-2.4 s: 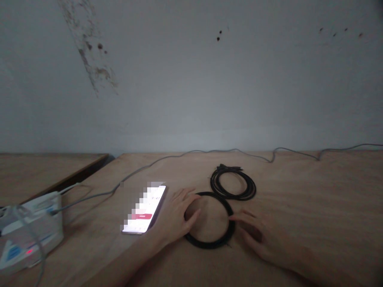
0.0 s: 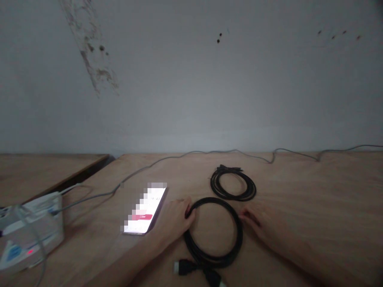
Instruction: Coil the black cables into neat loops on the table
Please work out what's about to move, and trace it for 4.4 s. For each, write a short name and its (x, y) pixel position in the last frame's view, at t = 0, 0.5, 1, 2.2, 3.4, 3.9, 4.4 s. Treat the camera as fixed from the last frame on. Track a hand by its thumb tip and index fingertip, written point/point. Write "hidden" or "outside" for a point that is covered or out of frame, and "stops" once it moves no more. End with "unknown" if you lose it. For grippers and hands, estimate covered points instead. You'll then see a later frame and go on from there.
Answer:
thin black twist tie: (241, 215) (241, 215) (241, 212) (243, 214) (243, 212) (257, 214) (234, 212)
left hand: (193, 210)/(188, 215) (193, 209)/(189, 215) (193, 209)/(189, 215) (193, 210)/(189, 214) (193, 210)/(189, 215) (193, 212)/(190, 216) (198, 212)/(198, 207)
right hand: (242, 213)/(241, 220) (241, 214)/(242, 220) (244, 214)/(240, 214) (245, 213)/(247, 219) (248, 208)/(247, 214) (256, 200)/(253, 205) (245, 211)/(241, 217)

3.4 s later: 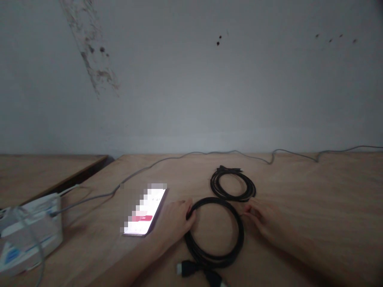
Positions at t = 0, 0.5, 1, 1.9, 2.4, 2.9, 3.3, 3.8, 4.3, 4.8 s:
thin black twist tie: (244, 212) (257, 214) (234, 212) (226, 229) (227, 231) (242, 213) (227, 223) (227, 231) stops
left hand: (193, 211)/(189, 215) (193, 213)/(190, 216) (198, 213)/(198, 208) (214, 229)/(213, 235) (214, 231)/(214, 237) (206, 221)/(206, 228) (213, 232)/(220, 216) (213, 228)/(216, 230) (212, 229)/(214, 232) (211, 229)/(215, 235)
right hand: (248, 209)/(247, 215) (256, 201)/(253, 206) (245, 212)/(242, 218) (242, 223)/(239, 231) (243, 224)/(241, 232) (246, 214)/(245, 219) (243, 224)/(239, 226) (242, 228)/(235, 229) (239, 232)/(235, 233) (241, 228)/(238, 234)

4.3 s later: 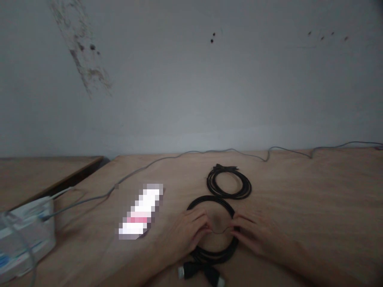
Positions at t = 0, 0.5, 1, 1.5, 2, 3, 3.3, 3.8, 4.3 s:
thin black twist tie: (220, 233) (221, 231) (240, 213) hidden hidden hidden (240, 204) stops
left hand: (208, 228)/(209, 231) (206, 228)/(210, 234) (201, 223)/(205, 227) (196, 214)/(199, 210) (191, 210)/(196, 197) (188, 214)/(182, 221) (190, 213)/(186, 212) (183, 219)/(187, 211) (199, 224)/(193, 209)
right hand: (234, 231)/(230, 232) (236, 226)/(233, 233) (241, 212)/(241, 218) unknown

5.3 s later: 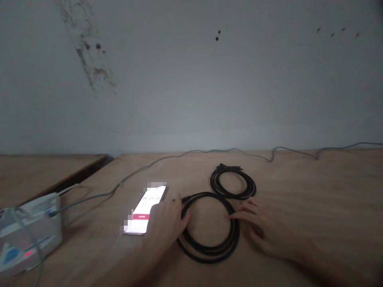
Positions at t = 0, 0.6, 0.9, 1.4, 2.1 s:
coiled black HDMI cable: (208, 227) (208, 225) (207, 225) (205, 223) (205, 219)
left hand: (186, 208)/(179, 207) (174, 210)/(175, 204) (173, 206)/(176, 200) (190, 207)/(191, 201) (216, 264)/(206, 238)
right hand: (252, 230)/(231, 221) (250, 229)/(229, 221) (249, 229)/(228, 221) (247, 232)/(226, 219) (249, 214)/(235, 202)

